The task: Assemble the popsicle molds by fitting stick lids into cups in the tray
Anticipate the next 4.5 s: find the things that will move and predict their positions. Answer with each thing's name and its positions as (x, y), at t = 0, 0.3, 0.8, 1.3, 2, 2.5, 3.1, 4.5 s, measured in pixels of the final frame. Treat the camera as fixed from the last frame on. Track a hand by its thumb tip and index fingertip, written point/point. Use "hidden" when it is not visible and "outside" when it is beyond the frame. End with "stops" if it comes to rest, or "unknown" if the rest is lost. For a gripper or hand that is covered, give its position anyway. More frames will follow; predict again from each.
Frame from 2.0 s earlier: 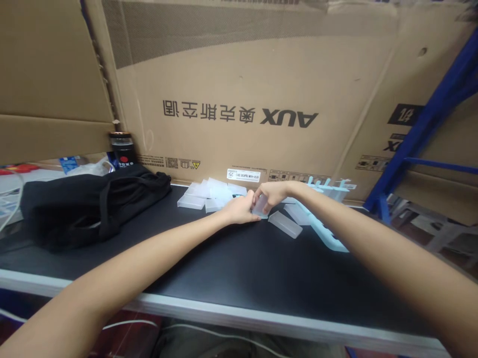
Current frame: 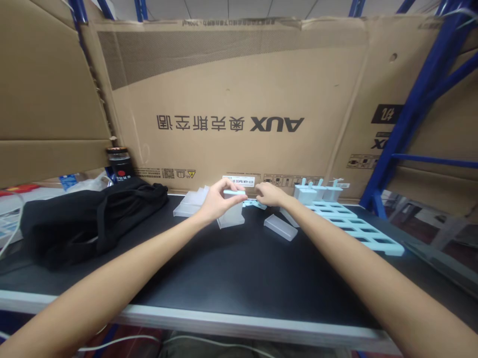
translucent popsicle cup: (233, 205) (233, 233) (249, 234) (249, 234) (250, 232) (249, 227) (336, 182) (338, 201)
light blue mold lid: (235, 193) (236, 219) (251, 219) (251, 220) (252, 218) (250, 213) (338, 170) (340, 189)
light blue popsicle stick: hidden hidden hidden hidden (258, 204) (249, 205) (345, 164) (342, 182)
left hand: (246, 197)/(233, 194) (248, 228)/(235, 219) (248, 240)/(250, 220) (248, 240)/(250, 218) (250, 241)/(253, 211) (250, 233)/(249, 209) (243, 227)/(243, 221) (244, 229)/(245, 207)
right hand: (255, 198)/(254, 195) (239, 210)/(233, 206) (244, 195)/(241, 195) unknown

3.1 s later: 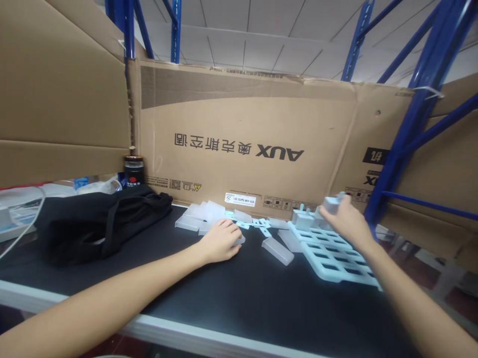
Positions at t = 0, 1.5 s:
translucent popsicle cup: (330, 212) (334, 230)
light blue mold lid: (332, 201) (335, 219)
light blue popsicle stick: (338, 197) (337, 213)
left hand: (242, 246)/(242, 240) (243, 249)/(246, 227)
right hand: (317, 210)/(332, 203) (329, 229)/(344, 216)

